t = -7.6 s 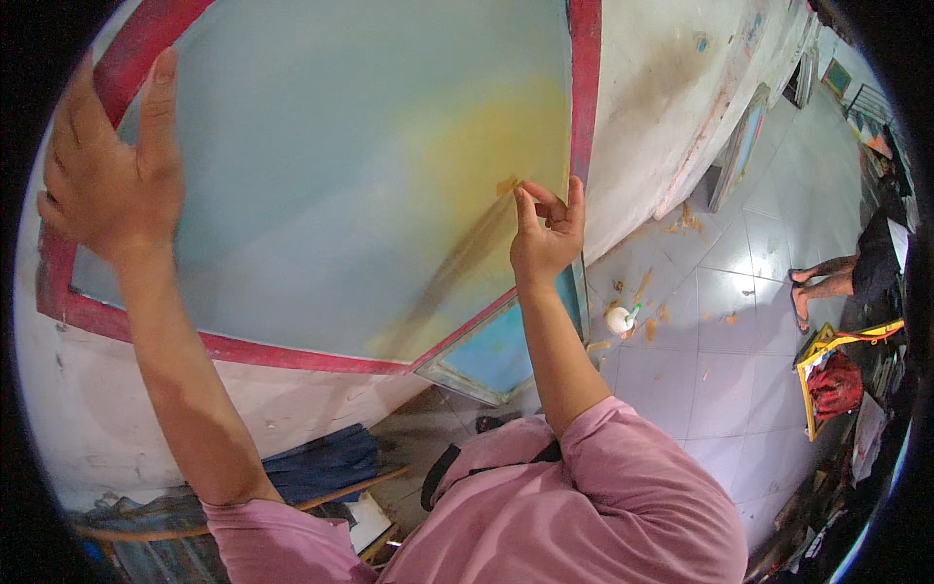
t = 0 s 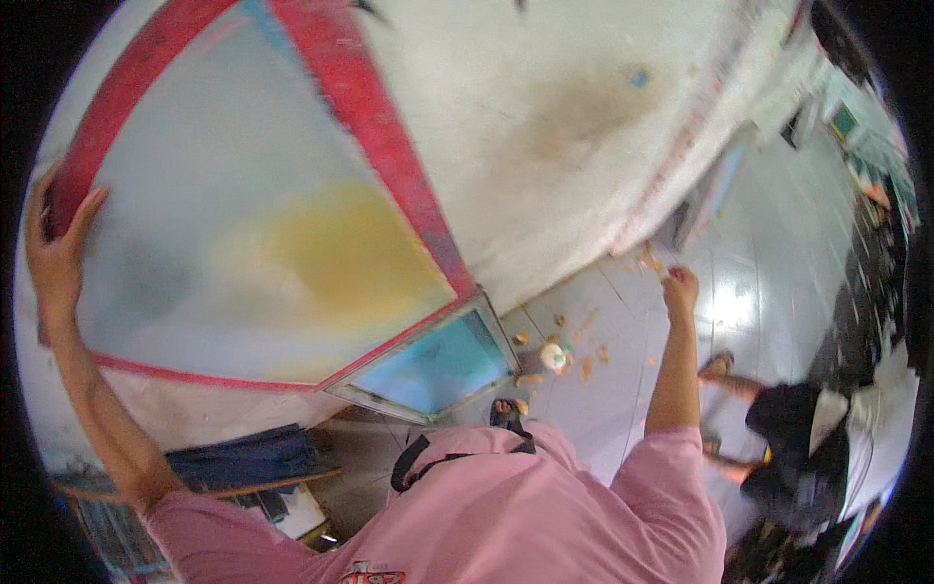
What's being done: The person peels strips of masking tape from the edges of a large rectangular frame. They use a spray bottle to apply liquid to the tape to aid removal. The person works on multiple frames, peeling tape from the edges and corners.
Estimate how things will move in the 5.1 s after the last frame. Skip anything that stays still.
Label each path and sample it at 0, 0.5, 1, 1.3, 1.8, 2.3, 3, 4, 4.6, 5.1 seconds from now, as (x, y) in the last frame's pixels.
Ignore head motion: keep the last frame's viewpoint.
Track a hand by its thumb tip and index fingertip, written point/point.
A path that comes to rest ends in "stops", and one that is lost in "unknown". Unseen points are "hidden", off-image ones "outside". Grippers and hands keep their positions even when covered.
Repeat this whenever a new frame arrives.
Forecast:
bright red screen frame with yellow-stained mesh: (270, 219) (247, 229) (242, 259) (220, 328) (206, 564) outside outside (429, 472) (450, 418) (440, 393)
left hand: (85, 197)/(65, 164) (103, 221)/(70, 183) (114, 225)/(76, 173) unknown
right hand: (666, 279)/(666, 271) (664, 291)/(670, 284) (641, 303)/(643, 295) (641, 355)/(640, 355) (457, 452)/(591, 421) (423, 517)/(544, 534) (458, 549)/(578, 555) (613, 466)/(634, 448) (591, 453)/(611, 436) (575, 458)/(592, 444)

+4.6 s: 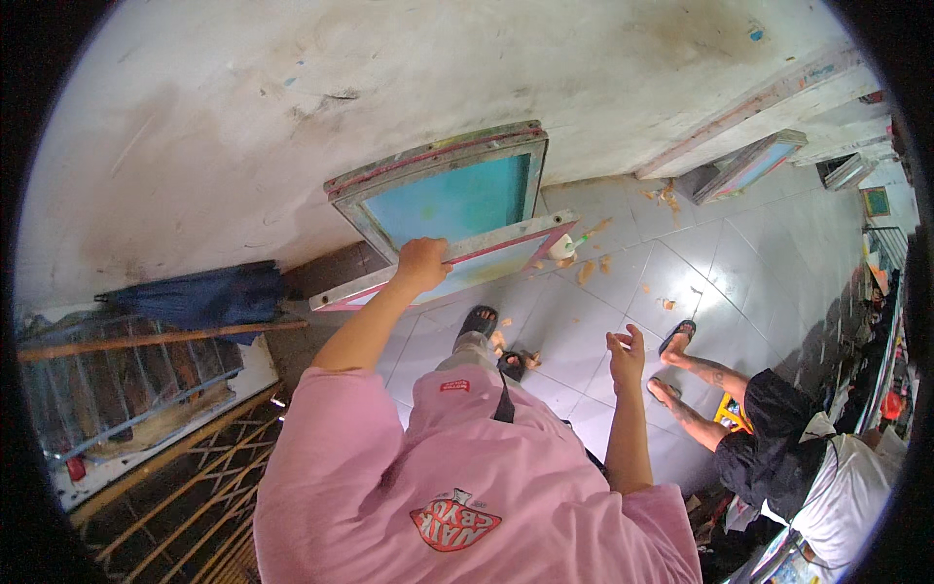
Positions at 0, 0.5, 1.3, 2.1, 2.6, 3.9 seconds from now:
bright red screen frame with yellow-stained mesh: (460, 267) (452, 241) (454, 228) stops
left hand: (451, 270)/(440, 254) (447, 230)/(443, 216) (440, 195)/(436, 184) (444, 211)/(434, 170) (522, 302)/(534, 263) (704, 235)/(677, 235)
right hand: (608, 335)/(627, 325) (589, 337)/(605, 330) (597, 370)/(612, 366) (612, 406)/(621, 402) (617, 379)/(625, 376) (775, 303)/(770, 303)

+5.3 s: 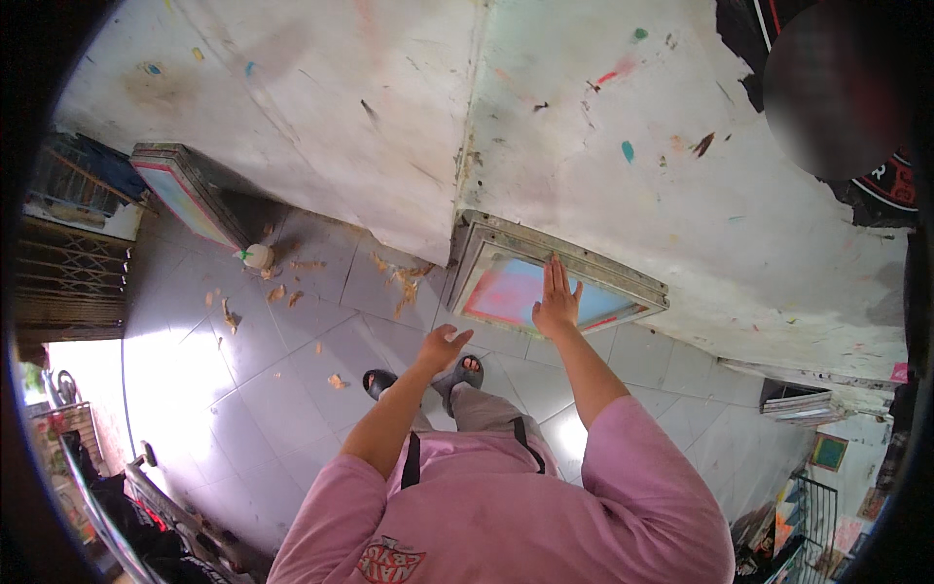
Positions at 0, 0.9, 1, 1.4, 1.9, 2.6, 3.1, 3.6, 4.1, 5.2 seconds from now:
worn maroon screen frame with pink and blue mesh: (540, 292) (518, 346) (482, 343) (300, 387) (145, 427) (76, 340) (50, 249) (74, 130) (128, 64) (104, 86)
left hand: (470, 332)/(452, 332) (457, 373)/(423, 342) (420, 383)/(376, 362) (211, 420)/(230, 407) (139, 488)/(131, 467) (60, 432)/(52, 408) (37, 338)/(32, 332) (53, 183)/(53, 176) (100, 123)/(99, 113) (93, 111)/(83, 107)
right hand: (539, 304)/(548, 263) (537, 377)/(533, 353) (509, 372)/(502, 348) (305, 422)/(274, 407) (215, 406)/(197, 401) (115, 278)/(120, 296) (79, 212)/(88, 209) (79, 118)/(86, 104) (133, 86)/(140, 73) (105, 87)/(103, 79)

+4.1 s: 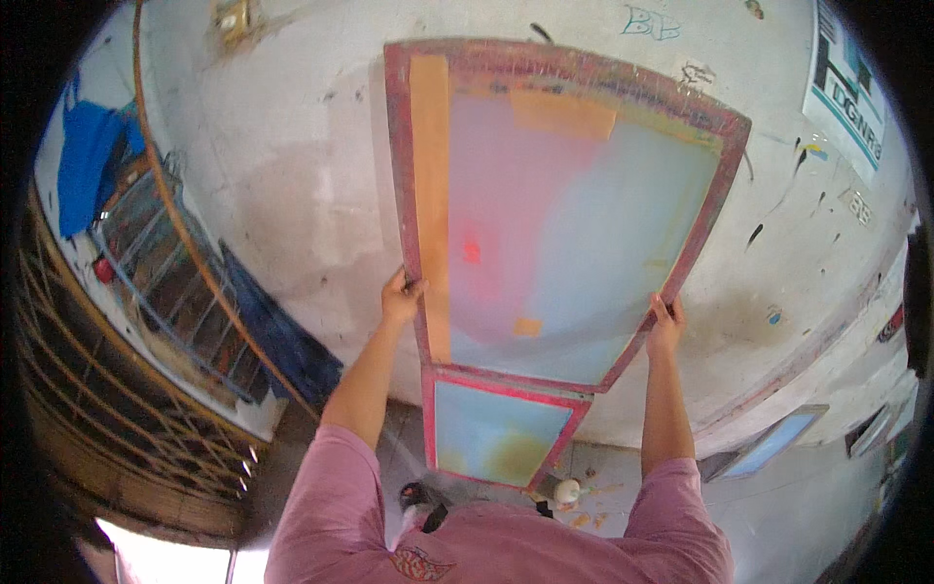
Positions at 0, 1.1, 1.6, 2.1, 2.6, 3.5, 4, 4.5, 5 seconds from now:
short wide strip of tan masking tape: (562, 114) (562, 114) (516, 129) (500, 120) (491, 114) (471, 101) (444, 97) (424, 105) (416, 110)
left hand: (424, 283)/(417, 260) (430, 249)/(400, 220) (493, 114)/(482, 80) (495, 115)/(485, 83) (496, 113)/(485, 82) (519, 119)/(504, 85) (519, 119)/(505, 85) (504, 127)/(509, 83) (501, 135)/(500, 91)
right hand: (656, 296)/(662, 285) (646, 268)/(673, 259) (574, 172)/(585, 167) (557, 184)/(558, 175) (568, 180)/(571, 166) (565, 168)/(559, 156) (541, 155)/(544, 143) (532, 150)/(520, 145) (538, 148)/(530, 133)

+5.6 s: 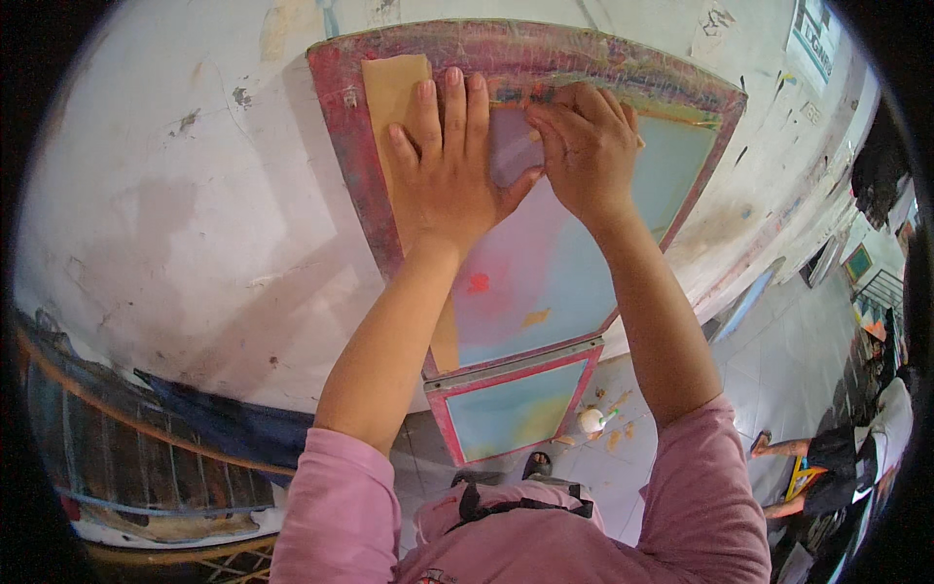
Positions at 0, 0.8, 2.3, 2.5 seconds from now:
short wide strip of tan masking tape: (534, 134) (532, 125) (564, 131) (576, 136)
left hand: (535, 170)/(487, 80) (519, 176)/(503, 98) (509, 174)/(482, 96) unknown
right hand: (539, 121)/(533, 103) (550, 126)/(552, 125) (596, 163)/(600, 166) (612, 173)/(614, 176)

